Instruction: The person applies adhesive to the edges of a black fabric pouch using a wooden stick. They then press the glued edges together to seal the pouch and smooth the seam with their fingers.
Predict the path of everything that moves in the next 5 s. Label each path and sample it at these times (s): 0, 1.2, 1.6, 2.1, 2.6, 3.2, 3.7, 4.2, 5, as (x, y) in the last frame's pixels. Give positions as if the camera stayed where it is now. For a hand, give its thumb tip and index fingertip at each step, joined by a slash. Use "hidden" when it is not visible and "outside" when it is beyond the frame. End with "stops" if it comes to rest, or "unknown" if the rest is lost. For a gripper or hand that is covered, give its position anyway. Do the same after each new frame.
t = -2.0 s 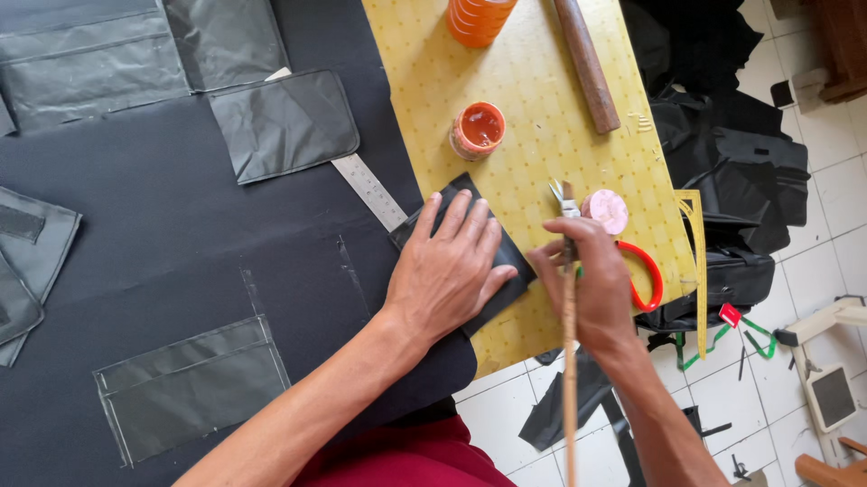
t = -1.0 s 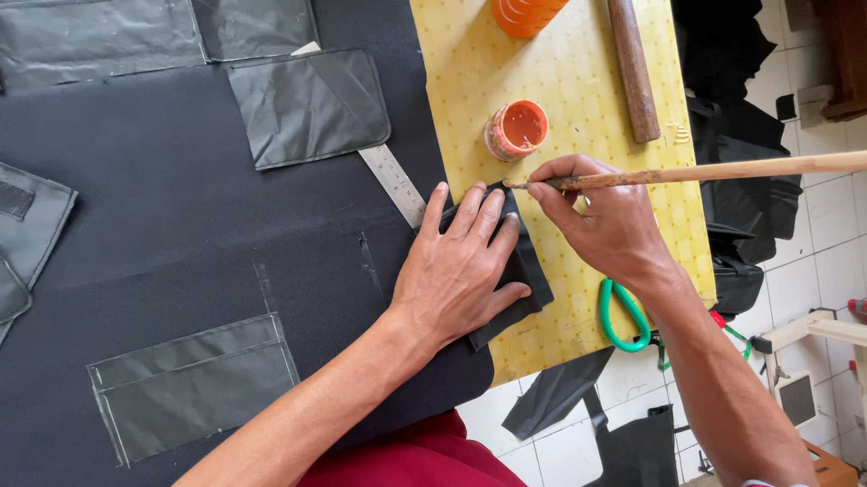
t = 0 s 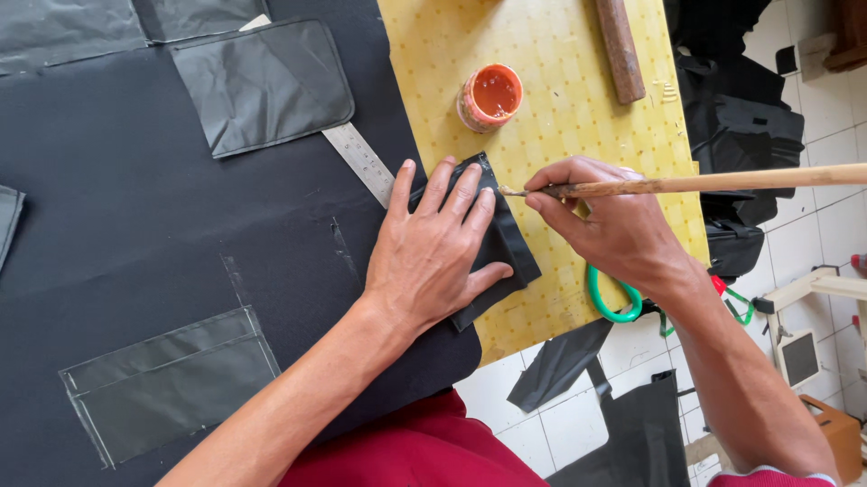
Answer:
long wooden glue brush: (671, 184) (696, 272) (704, 313) (711, 360) (699, 292) (710, 65) (685, 59) (684, 52) (701, 137)
left hand: (506, 268)/(487, 194) (510, 273)/(490, 191) (511, 273)/(491, 192) (513, 274)/(491, 194) (509, 274)/(491, 190) (492, 241)/(471, 192) (487, 233)/(466, 189) (490, 231)/(473, 195) (491, 233)/(475, 198)
right hand: (530, 200)/(535, 187) (553, 256)/(557, 252) (562, 280)/(566, 278) (567, 305)/(568, 299) (544, 254)/(553, 252) (536, 85)/(540, 80) (543, 82)/(544, 74) (538, 82)/(538, 75) (541, 139)/(543, 127)

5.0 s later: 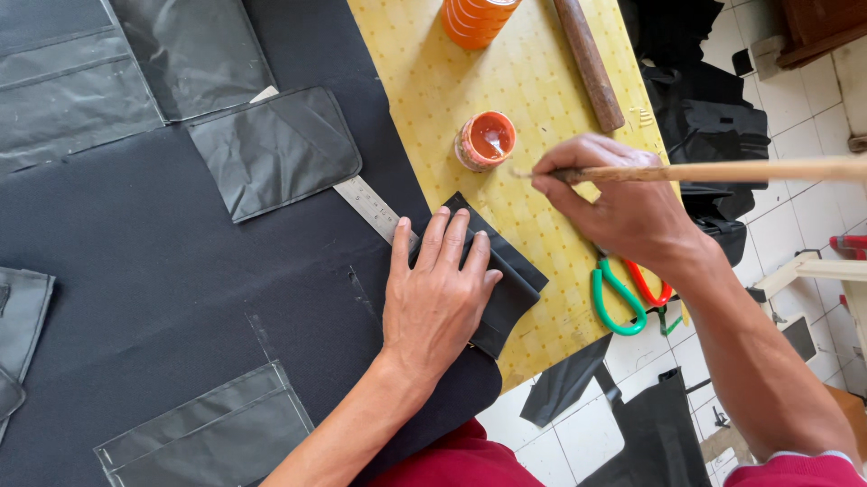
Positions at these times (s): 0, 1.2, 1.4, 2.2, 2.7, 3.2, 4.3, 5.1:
long wooden glue brush: (684, 172) (700, 234) (710, 250) (718, 296) (705, 286) (702, 292) (688, 353) (710, 352)
left hand: (499, 268)/(481, 236) (497, 271)/(482, 237) (495, 272)/(480, 236) (497, 266)/(513, 258) (498, 271)/(517, 261) (496, 272)/(515, 260) (487, 279)/(512, 260) (502, 304)/(497, 288)
right hand: (539, 180)/(540, 169) (564, 282)/(566, 277) (574, 292)/(575, 287) (599, 284)/(601, 276) (579, 269)/(580, 261) (579, 278)/(579, 273) (548, 320)/(550, 314) (590, 315)/(592, 305)

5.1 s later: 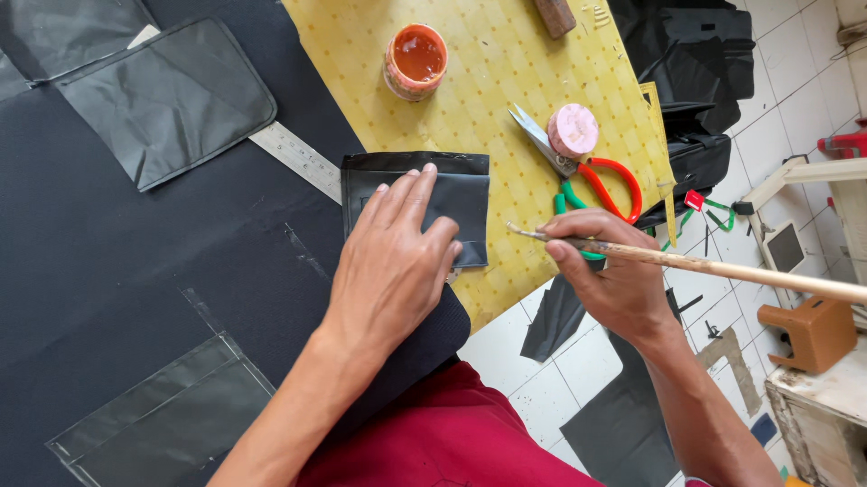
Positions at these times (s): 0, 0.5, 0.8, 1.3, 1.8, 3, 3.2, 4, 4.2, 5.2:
long wooden glue brush: (671, 260) (696, 272) (701, 277) (711, 287) (683, 275) (688, 300) (695, 277) outside outside (689, 32)
small black fabric pouch: (415, 212) (417, 214) (413, 218) (417, 223) (417, 228) (415, 229) (415, 228) (401, 239) (399, 237) (425, 217)
left hand: (455, 243)/(447, 227) (450, 271)/(457, 238) (448, 266)/(446, 230) (470, 279)/(458, 270) (472, 272)/(468, 238) (471, 272)/(470, 235) (472, 270)/(469, 234) (444, 275)/(432, 266) (440, 270)/(432, 266) (444, 236)/(450, 252)
right hand: (546, 241)/(548, 230) (560, 247)/(562, 236) (561, 252)/(561, 241) (565, 261)/(567, 250) (522, 251)/(522, 242) (516, 280)/(520, 275) (534, 274)/(534, 268) (446, 29)/(451, 17) (439, 36)/(443, 28) (511, 80)/(512, 80)

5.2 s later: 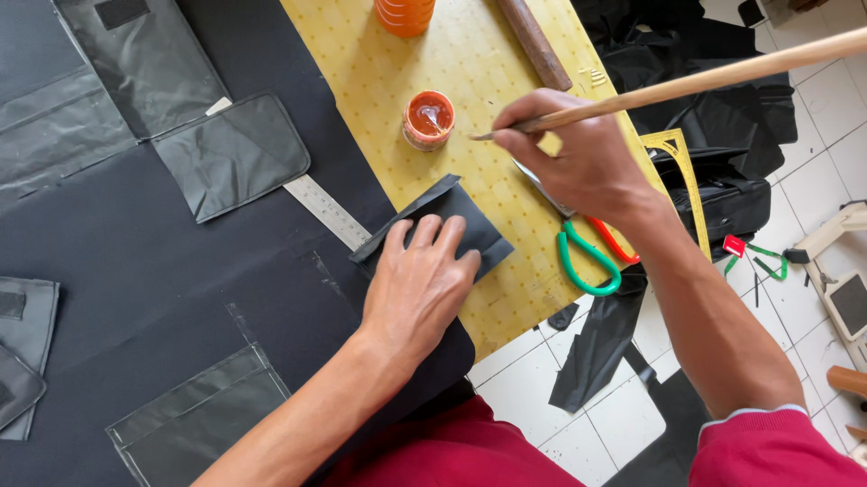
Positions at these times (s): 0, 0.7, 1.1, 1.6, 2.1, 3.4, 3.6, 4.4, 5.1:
long wooden glue brush: (648, 95) (667, 166) (669, 160) (700, 204) (678, 233) (664, 318) (672, 286) (620, 34) (595, 45)
small black fabric pouch: (431, 249) (441, 246) (442, 246) (445, 264) (451, 265) (452, 264) (451, 264) (453, 267) (456, 270)
left hand: (447, 267)/(452, 281) (465, 272)/(487, 247) (467, 272)/(488, 247) (476, 282)/(482, 249) (485, 280)/(487, 238) (480, 310)/(489, 239) (480, 310)/(489, 240) (480, 306)/(484, 241) (482, 303)/(475, 259)
right hand: (500, 134)/(501, 134) (534, 221)/(532, 211) (535, 230)/(532, 222) (578, 222)/(575, 210) (539, 233)/(541, 223) (519, 288)/(522, 283) (533, 256)/(535, 249) (456, 97)/(466, 89) (455, 108)/(470, 117)

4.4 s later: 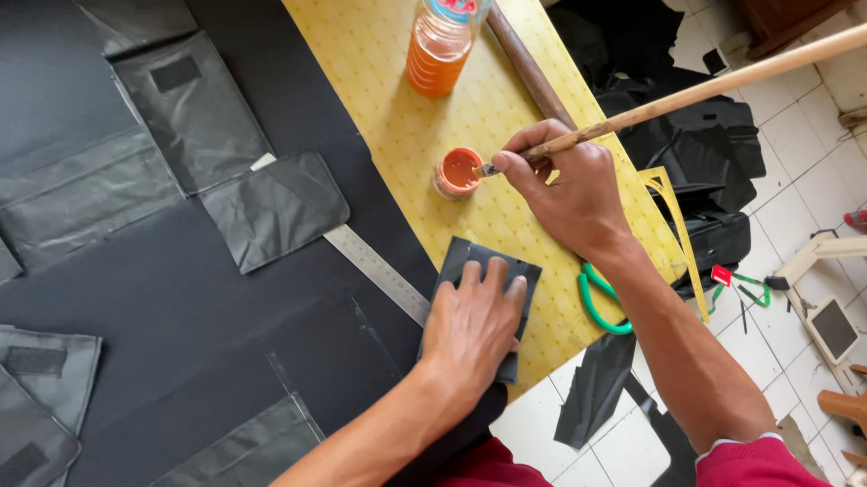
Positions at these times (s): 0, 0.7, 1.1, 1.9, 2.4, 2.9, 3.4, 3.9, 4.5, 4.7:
long wooden glue brush: (648, 111) (623, 117) (642, 161) (687, 246) (684, 266) (680, 287) (679, 327) (680, 380) (677, 432) (678, 444)
left hand: (510, 347)/(513, 284) (511, 343)/(505, 302) (509, 352)/(512, 288) (509, 347)/(511, 282) (510, 349)/(513, 283) (505, 361)/(516, 281) (502, 371)/(517, 281) stops
right hand: (497, 159)/(506, 151) (492, 166)/(505, 173) (525, 204)/(527, 194) (571, 268)/(572, 265) (563, 294)/(567, 291) (551, 312)/(554, 307) (546, 339)/(549, 332) (538, 358)/(544, 356) (530, 399)/(532, 396) (529, 394)/(532, 390)

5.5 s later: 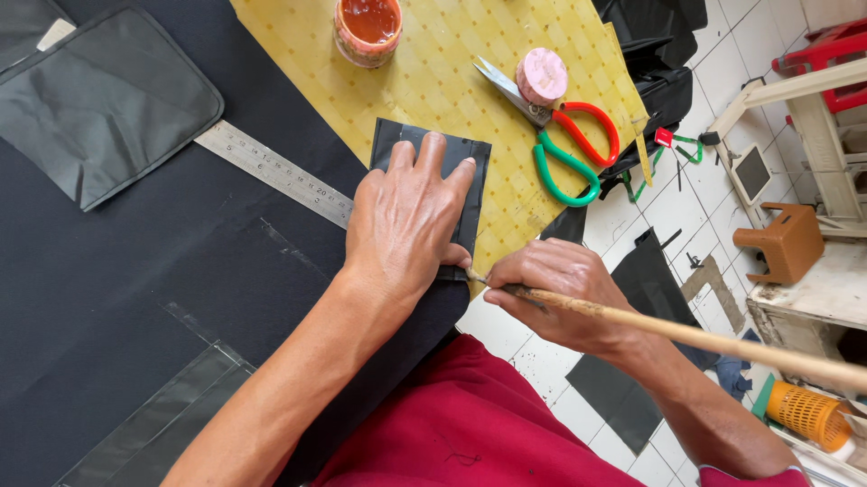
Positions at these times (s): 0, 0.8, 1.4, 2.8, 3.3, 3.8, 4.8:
long wooden glue brush: (650, 325) (654, 292) (665, 264) (655, 71) (689, 49) (640, 112) (419, 101)
small black fabric pouch: (425, 200) (424, 200) (426, 200) (416, 203) (417, 203) (426, 207) (407, 220)
round pink jar lid: (542, 76) (542, 76) (542, 76) (542, 76) (542, 76) (542, 76) (367, 4)
left hand: (458, 271)/(463, 165) (459, 269)/(463, 166) (460, 268)/(461, 166) (461, 261)/(454, 186) (460, 258)/(453, 185) (433, 242)/(432, 198) (376, 234)/(341, 179)
right hand: (485, 290)/(489, 290) (492, 258)/(495, 257) (504, 290)/(508, 286) (470, 131)/(460, 120) (522, 114)/(518, 97) (552, 7)/outside (354, 44)/outside

